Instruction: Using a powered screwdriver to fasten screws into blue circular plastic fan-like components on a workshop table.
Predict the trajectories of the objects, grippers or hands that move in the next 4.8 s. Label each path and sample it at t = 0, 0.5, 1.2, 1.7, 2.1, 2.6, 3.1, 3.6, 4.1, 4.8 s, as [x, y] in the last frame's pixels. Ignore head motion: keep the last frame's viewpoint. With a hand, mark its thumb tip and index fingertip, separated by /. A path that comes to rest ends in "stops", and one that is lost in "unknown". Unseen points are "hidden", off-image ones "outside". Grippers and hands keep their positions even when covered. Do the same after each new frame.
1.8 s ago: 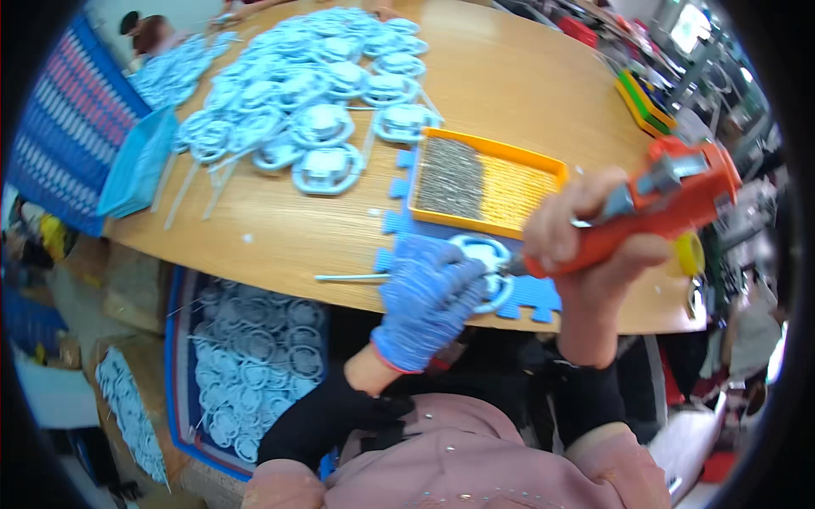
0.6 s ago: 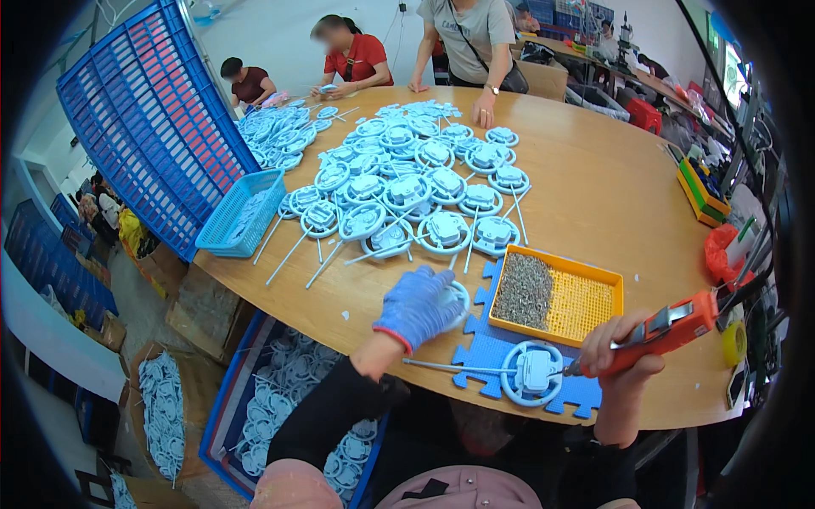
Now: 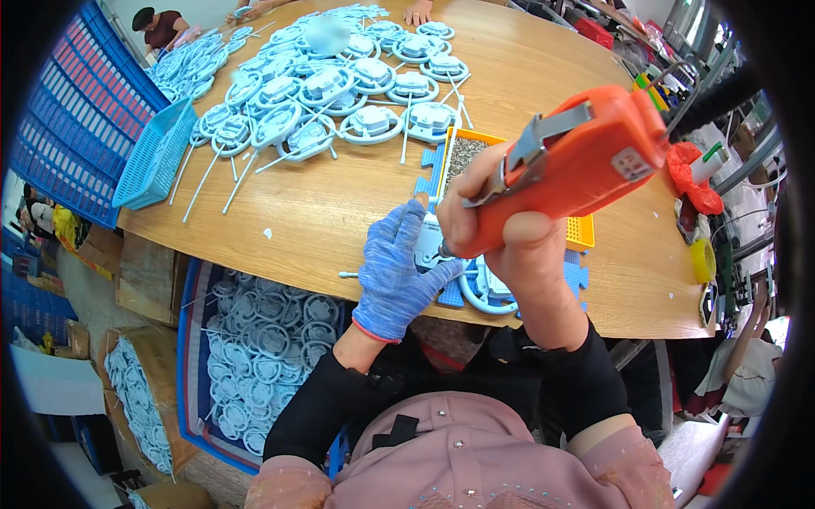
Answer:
orange electric screwdriver: [560, 172] [516, 205] [649, 198] [658, 186] [660, 172] [641, 157] [635, 154] [655, 156] [657, 170] [648, 193]
light blue plastic wheel with rod: [430, 244] [418, 244] [255, 346] hidden hidden hidden hidden hidden hidden hidden
light blue plastic wheel with rod: [371, 123] [371, 123] [371, 123] [371, 123] [371, 123] [371, 123] [371, 123] [371, 123] [402, 146] [492, 252]
light blue plastic wheel with rod: [307, 137] [307, 137] [307, 137] [307, 137] [311, 140] [279, 203] [240, 204] stops
left hand: [456, 263]/[421, 203] [457, 255]/[410, 200] [433, 337]/[406, 279] [327, 187]/[312, 153] [306, 162]/[306, 130] [252, 182]/[258, 176] [300, 237]/[276, 206] [358, 176]/[355, 138] [390, 160]/[377, 127] [486, 271]/[496, 231]
right hand: [506, 235]/[471, 173] [432, 272]/[431, 211] [684, 221]/[613, 167] [684, 210]/[630, 163] [673, 184]/[625, 152] [635, 151]/[613, 142] [630, 151]/[611, 145] [645, 154]/[626, 139] [668, 184]/[623, 152] [696, 227]/[607, 168]

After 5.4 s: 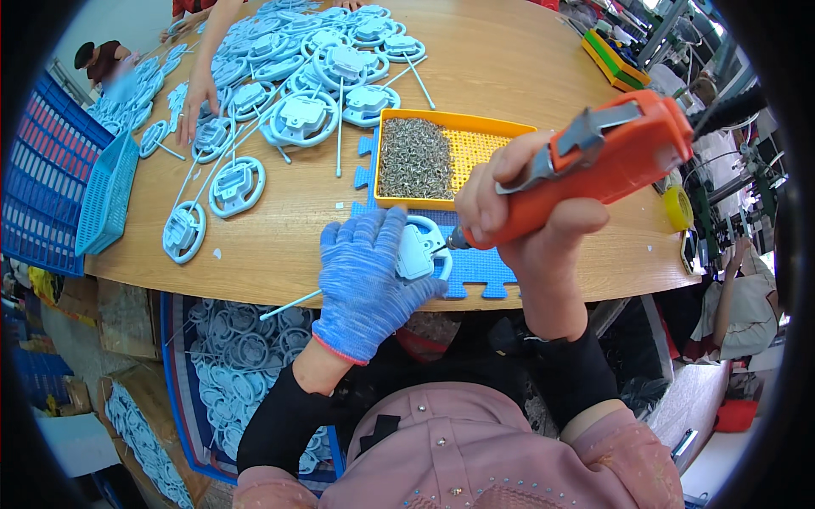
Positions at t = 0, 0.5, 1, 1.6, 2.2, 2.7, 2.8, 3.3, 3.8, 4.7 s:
orange electric screwdriver: [583, 168] [480, 138] [591, 72] [588, 28] [574, 40] [594, 41] [608, 44] [611, 40] [592, 46] [583, 43]
light blue plastic wheel with rod: [418, 253] [417, 255] [362, 294] hidden hidden hidden hidden hidden hidden hidden
light blue plastic wheel with rod: hidden hidden hidden hidden [344, 53] [340, 35] [335, 19] [348, 77] [372, 61] hidden
left hand: [433, 276]/[407, 224] [431, 277]/[406, 226] [369, 318]/[352, 255] [309, 56]/[281, 50] [342, 75]/[344, 61] [334, 48]/[337, 37] [322, 18]/[324, 8] [331, 61]/[338, 60] [244, 56]/[232, 48] [348, 50]/[352, 33]
right hand: [623, 230]/[501, 169] [502, 198]/[454, 173] [611, 156]/[540, 131] [622, 135]/[579, 113] [636, 146]/[595, 122] [633, 151]/[595, 128] [635, 150]/[596, 129] [631, 146]/[597, 127] [630, 145]/[604, 130] [624, 140]/[603, 130]

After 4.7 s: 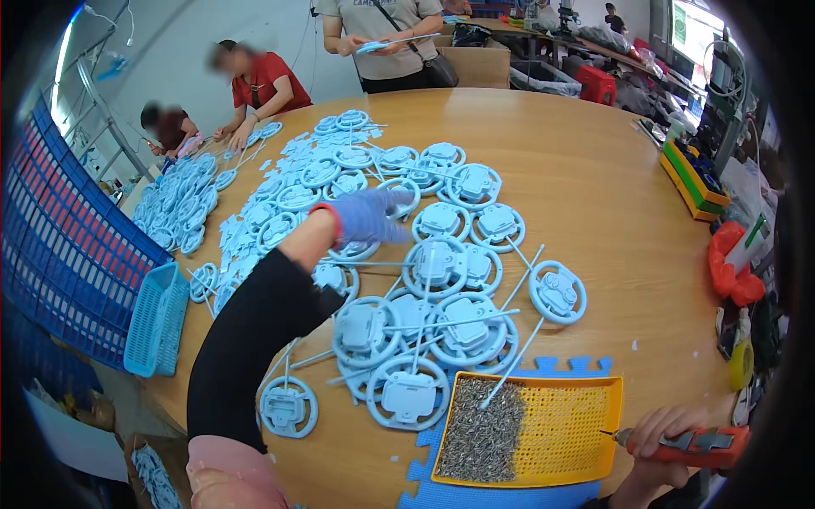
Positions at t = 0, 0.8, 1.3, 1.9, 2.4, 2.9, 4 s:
orange electric screwdriver: [688, 445] [693, 470] [580, 497] stops
left hand: [421, 246]/[426, 208] [286, 187]/[301, 176] [324, 297]/[319, 268] outside unknown
right hand: [676, 481]/[678, 426] [642, 463]/[659, 408] [634, 484]/[663, 440] unknown

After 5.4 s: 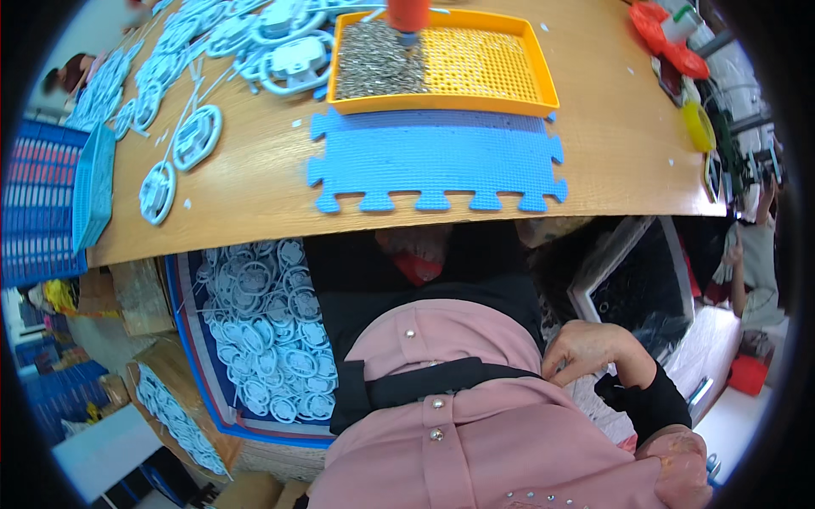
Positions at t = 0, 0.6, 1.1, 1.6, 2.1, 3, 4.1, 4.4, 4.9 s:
orange electric screwdriver: [407, 15] [407, 15] [407, 15] [407, 15] [407, 15] [545, 36] outside outside outside
light blue plastic wheel with rod: hidden hidden hidden hidden hidden [167, 60] [208, 82] [410, 180] [397, 178]
left hand: [327, 443]/[329, 439] [386, 348]/[384, 315] [405, 320]/[398, 307] [382, 349]/[378, 338] [383, 303]/[375, 290] [182, 52]/[165, 46] [208, 67]/[206, 51] [405, 218]/[451, 162] [383, 43]/[380, 22]
right hand: [549, 389]/[556, 379] [484, 338]/[480, 314] [518, 278]/[522, 282] [475, 291]/[479, 293] [502, 289]/[512, 295] [557, 57]/[557, 58] outside outside outside

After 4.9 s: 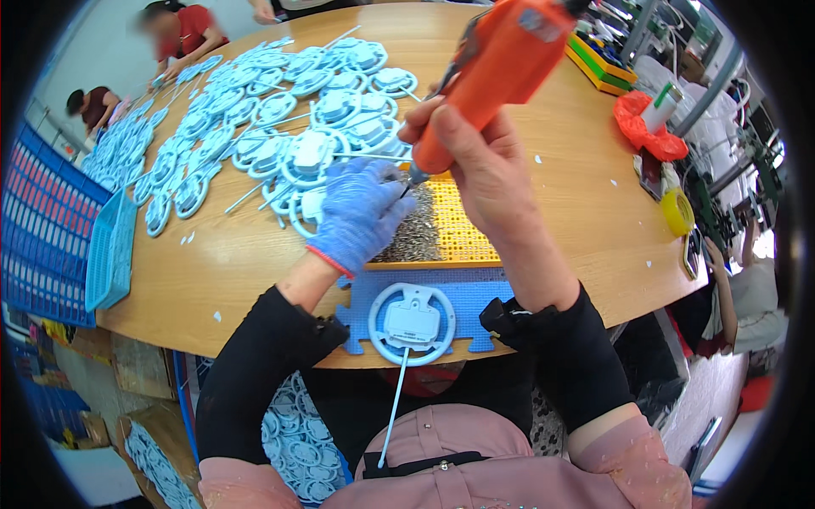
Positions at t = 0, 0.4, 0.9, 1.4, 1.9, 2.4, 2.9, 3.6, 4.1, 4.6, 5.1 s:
orange electric screwdriver: [490, 79] [573, 131] [596, 145] [584, 140] [620, 171] [588, 194] [534, 167] [604, 151] [585, 149] [604, 140] [567, 182]
light blue plastic wheel with rod: [411, 323] [411, 323] [411, 323] [422, 319] [449, 309] [453, 308] [454, 312] hidden hidden hidden hidden
light blue plastic wheel with rod: [313, 155] [313, 155] [313, 155] [313, 155] [313, 155] [313, 155] [313, 155] [319, 147] [361, 280] [440, 307] [435, 307]
left hand: [404, 201]/[403, 180] [447, 280]/[444, 232] [463, 279]/[454, 234] [444, 358]/[415, 295] [466, 344]/[439, 270] [470, 323]/[443, 276] [470, 315]/[450, 287] [323, 143]/[297, 123] [361, 296]/[341, 243] [446, 329]/[417, 278] [450, 318]/[422, 279]
right hand: [444, 112]/[431, 96] [515, 169]/[510, 134] [547, 147]/[540, 135] [532, 141]/[530, 135] [602, 183]/[561, 149] [500, 262]/[485, 227] [430, 273]/[438, 240] [564, 153]/[550, 141] [543, 150]/[531, 143] [550, 148]/[543, 135] [437, 264]/[436, 225]

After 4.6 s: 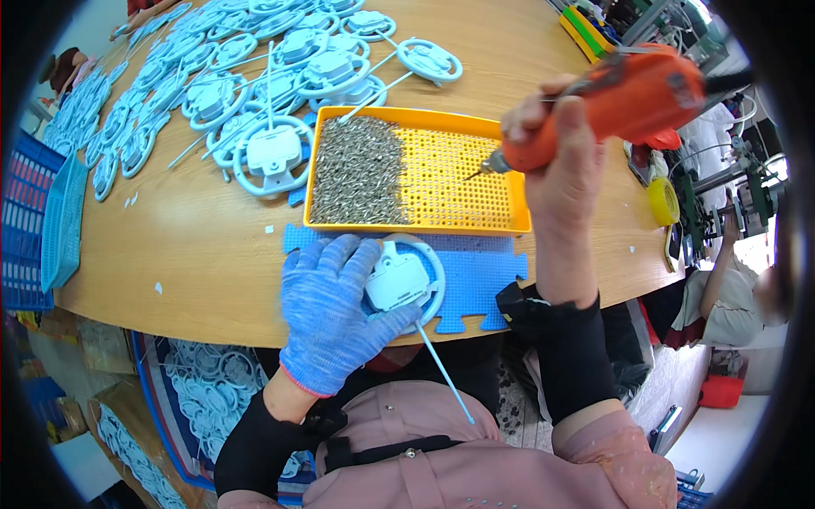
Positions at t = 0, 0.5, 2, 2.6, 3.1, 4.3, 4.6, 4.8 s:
orange electric screwdriver: [605, 108] [517, 162] [577, 109] [522, 288] [499, 314] [579, 120] [584, 119] [583, 221]
light blue plastic wheel with rod: [274, 155] [274, 155] [257, 232] [371, 288] [369, 284] hidden hidden hidden
light blue plastic wheel with rod: [234, 137] [234, 137] [234, 137] [234, 137] [234, 137] [275, 294] [367, 316] [375, 312]
left hand: [407, 308]/[373, 248] [413, 297]/[379, 249] [263, 264]/[242, 192] [399, 315]/[357, 270] [396, 309]/[367, 266] [234, 288]/[243, 261] [306, 366]/[282, 308] [375, 361]/[357, 281]
right hand: [560, 99]/[547, 84] [397, 247]/[398, 183] [528, 105]/[518, 102] [411, 373]/[402, 261] [367, 369]/[372, 277] [532, 119]/[515, 111] [547, 115]/[528, 100] [570, 271]/[487, 171]

